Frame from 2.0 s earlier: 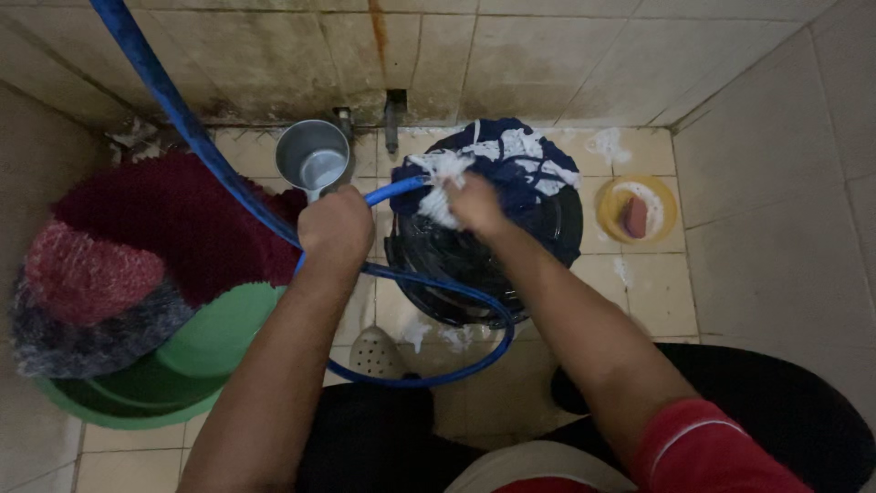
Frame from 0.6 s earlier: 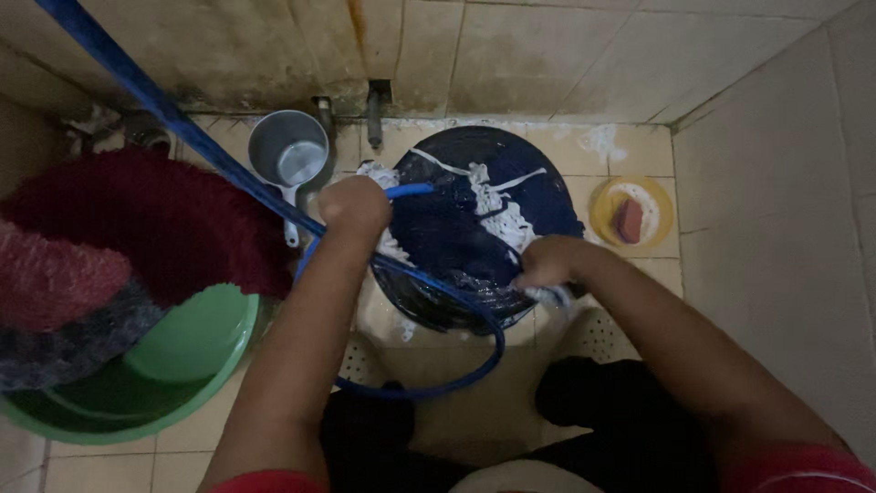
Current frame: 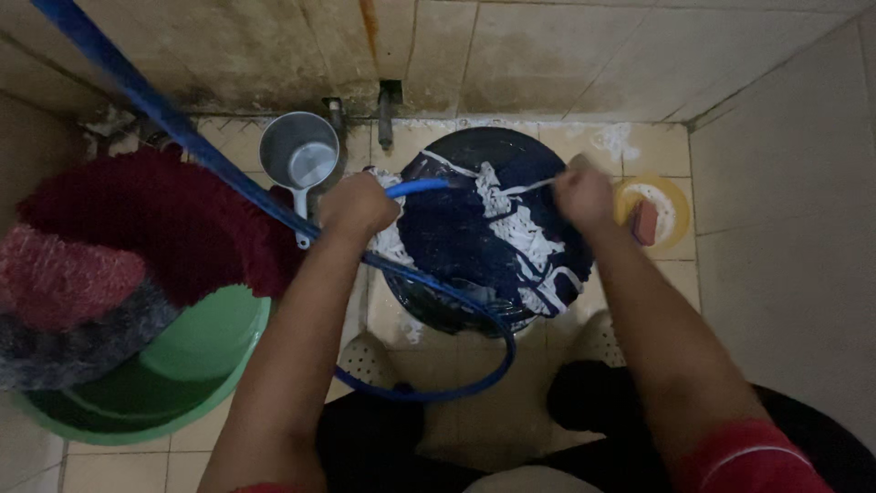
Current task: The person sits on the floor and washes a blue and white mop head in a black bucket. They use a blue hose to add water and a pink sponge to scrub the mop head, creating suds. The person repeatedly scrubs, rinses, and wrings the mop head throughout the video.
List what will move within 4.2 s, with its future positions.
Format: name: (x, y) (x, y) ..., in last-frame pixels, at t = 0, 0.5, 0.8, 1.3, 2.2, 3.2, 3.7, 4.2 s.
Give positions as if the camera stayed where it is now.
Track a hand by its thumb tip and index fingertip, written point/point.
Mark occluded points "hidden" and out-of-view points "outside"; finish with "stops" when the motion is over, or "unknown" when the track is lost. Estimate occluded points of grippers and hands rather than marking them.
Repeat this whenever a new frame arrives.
blue water hose: (296, 222) (279, 227) (273, 224) (309, 225) (313, 221) (295, 233) (352, 226) (368, 208)
blue and white mop head: (476, 236) (468, 241) (474, 238) (481, 210) (489, 215) stops
left hand: (392, 208)/(375, 200) (385, 223)/(375, 214) (384, 212)/(377, 205) (410, 245)/(388, 226) (391, 205)/(390, 199) (416, 231)/(376, 220) (464, 226)/(443, 217) (454, 202)/(450, 194)
right hand: (560, 172)/(569, 185) (522, 208)/(550, 188) (589, 158)/(598, 152) (502, 227)/(511, 196) (479, 252)/(483, 244) (455, 253)/(456, 247) (500, 198)/(487, 213) (497, 201)/(489, 205)

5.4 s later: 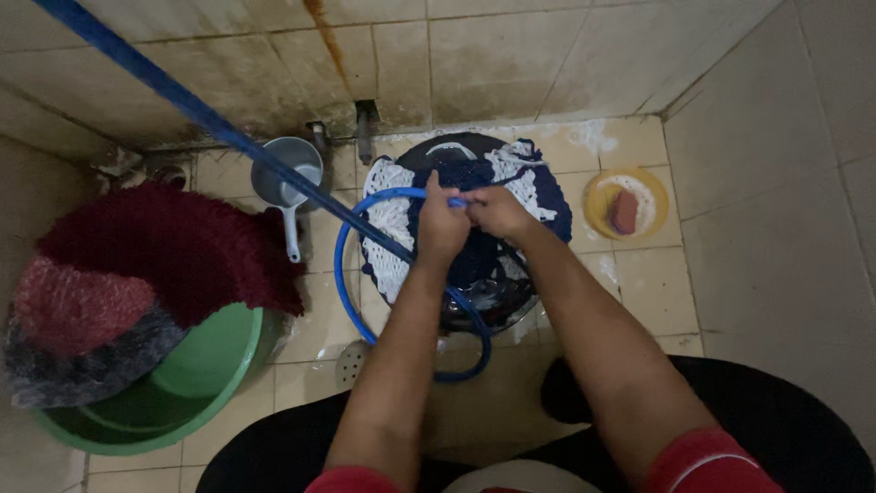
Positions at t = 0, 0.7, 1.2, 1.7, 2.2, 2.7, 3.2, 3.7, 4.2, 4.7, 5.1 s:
blue water hose: (352, 219) (350, 209) (339, 212) (348, 224) (381, 234) (389, 203) (397, 197) (400, 182) (357, 207) (348, 214) (313, 228)
pink scrubbing sponge: (624, 211) (624, 211) (624, 211) (624, 211) (624, 211) (624, 211) (637, 196) (659, 193) (633, 202) (468, 234) (532, 186)
left hand: (461, 204)/(435, 171) (457, 203)/(467, 201) (465, 197)/(465, 201) (468, 189)/(464, 177) (567, 187)/(558, 174) (583, 189)/(575, 179) (600, 186)/(594, 177) (592, 179)/(587, 170) (498, 187)/(489, 175) (463, 207)/(455, 195) (434, 211)/(423, 198)
right hand: (465, 208)/(457, 202) (440, 211)/(441, 207) (425, 208)/(427, 199) (475, 195)/(466, 192) (574, 196)/(568, 199) (580, 201)/(586, 205) (623, 205)/(633, 208) (651, 188)/(656, 188) (657, 204)/(630, 209) (478, 265)/(475, 238) (521, 209)/(534, 200)

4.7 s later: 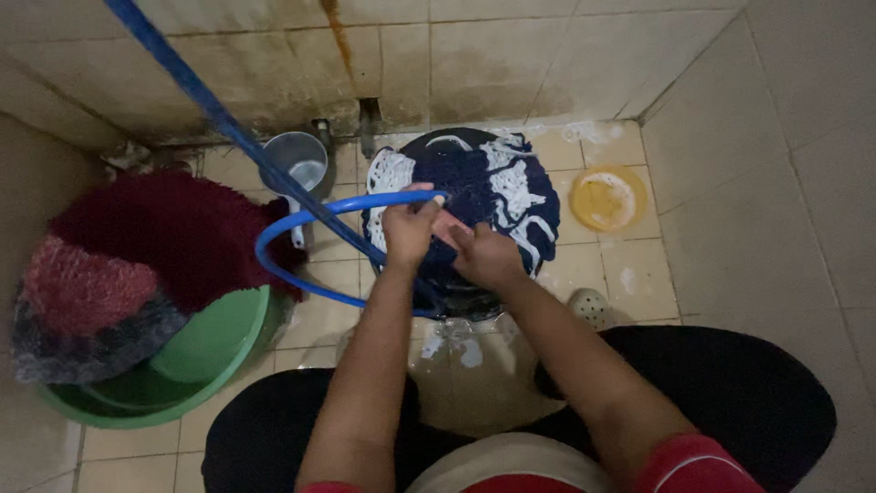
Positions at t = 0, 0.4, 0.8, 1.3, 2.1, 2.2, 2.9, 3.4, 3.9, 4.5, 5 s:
blue water hose: (323, 214) (288, 230) (283, 224) (286, 224) (276, 232) (271, 229) stops
pink scrubbing sponge: (446, 226) (508, 174) (467, 188) (428, 213) (474, 178) (453, 185) (407, 218) (460, 197) (489, 182) (484, 177) (498, 162)
left hand: (439, 200)/(430, 188) (410, 205)/(398, 193) (408, 203)/(394, 191) (392, 194)/(378, 181) (381, 204)/(372, 190) (380, 202)/(371, 188) (384, 200)/(374, 186) (382, 205)/(374, 192) (391, 205)/(383, 189) stops
right hand: (458, 257)/(453, 230) (497, 199)/(509, 189) (472, 219)/(479, 205) (445, 239)/(447, 232) (478, 210)/(481, 192) (459, 208)/(463, 189) (417, 244)/(417, 221) (461, 224)/(473, 206) (485, 212)/(501, 199) (477, 206)/(492, 189) (489, 196)/(500, 178)

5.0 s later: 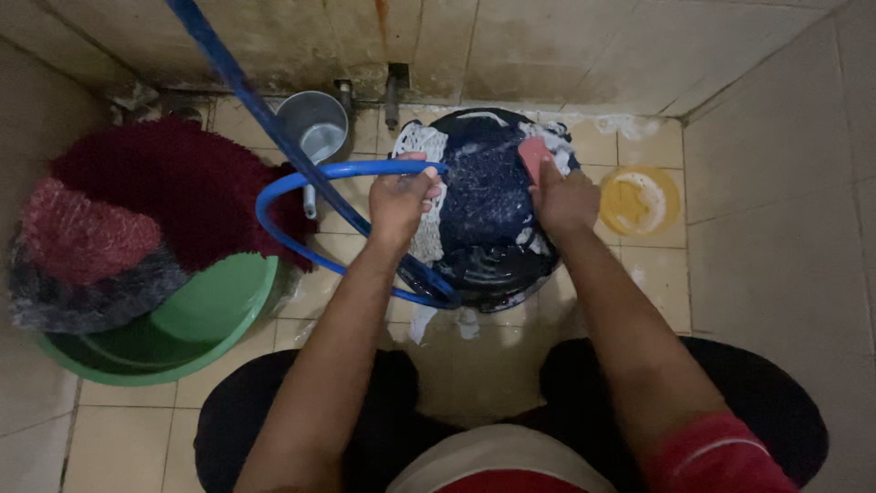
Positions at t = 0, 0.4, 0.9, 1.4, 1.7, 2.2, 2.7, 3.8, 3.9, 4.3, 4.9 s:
pink scrubbing sponge: (535, 159) (441, 200) (428, 223) (451, 184) (507, 148) (471, 193) (437, 221) (439, 212) (433, 223) (481, 175) (482, 166)
right hand: (524, 190)/(538, 174) (450, 232)/(456, 209) (436, 239)/(439, 211) (455, 207)/(459, 177) (507, 175)/(517, 160) (474, 220)/(480, 194) (448, 248)/(447, 218) (445, 235)/(448, 203) (447, 243)/(442, 221) (481, 202)/(495, 180) (481, 197)/(494, 171)

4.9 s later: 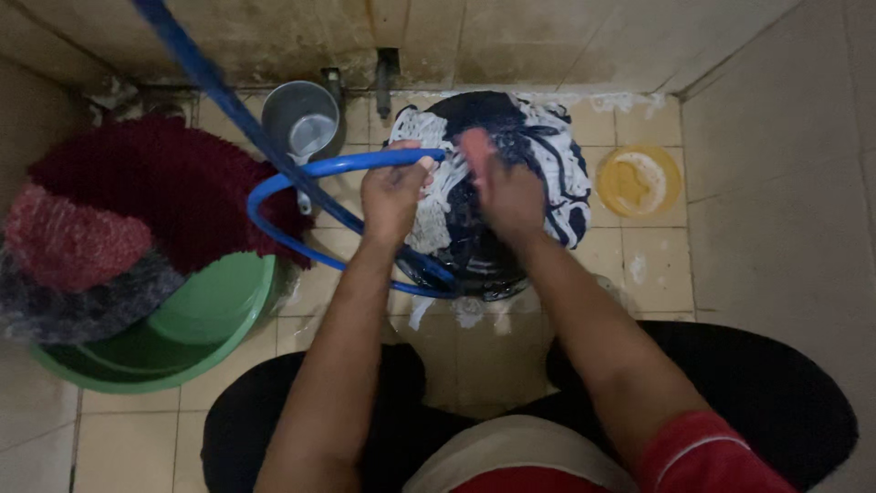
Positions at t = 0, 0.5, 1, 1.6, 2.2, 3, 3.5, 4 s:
pink scrubbing sponge: (478, 151) (517, 124) (502, 146) (517, 180) (548, 172) (468, 186) (499, 171) (538, 161)
right hand: (477, 183)/(490, 156) (509, 155)/(527, 131) (503, 177)/(518, 152) (523, 211)/(534, 192) (541, 198)/(559, 190) (474, 216)/(490, 190) (496, 198)/(515, 193) (526, 186)/(543, 178)

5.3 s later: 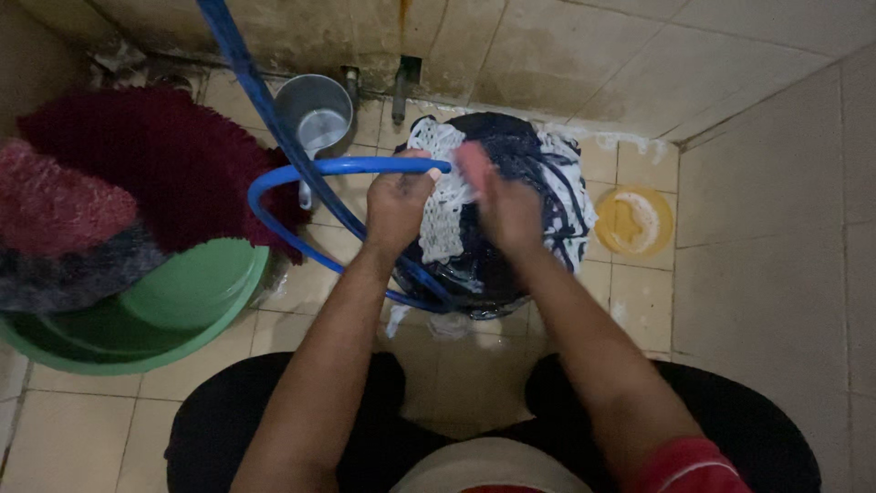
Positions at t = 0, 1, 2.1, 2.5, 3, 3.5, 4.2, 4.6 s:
blue water hose: (308, 171) (304, 173) (317, 167) (314, 172) (309, 172) (307, 177) (368, 171) (354, 184)
pink scrubbing sponge: (474, 166) (526, 186) (492, 209) (440, 222) (450, 211) (503, 180) (533, 171) (551, 167)
left hand: (434, 175)/(429, 158) (433, 175)/(423, 157) (437, 185)/(428, 173) (438, 184)/(431, 172) (436, 184)/(429, 168) (436, 183)/(427, 167) (503, 181)/(498, 162) (494, 167)/(485, 149)
right hand: (476, 194)/(487, 171) (518, 211)/(539, 191) (499, 236)/(510, 228) (459, 246)/(465, 225) (451, 234)/(461, 212) (500, 206)/(518, 194) (485, 217)/(490, 210) (545, 192)/(566, 174)

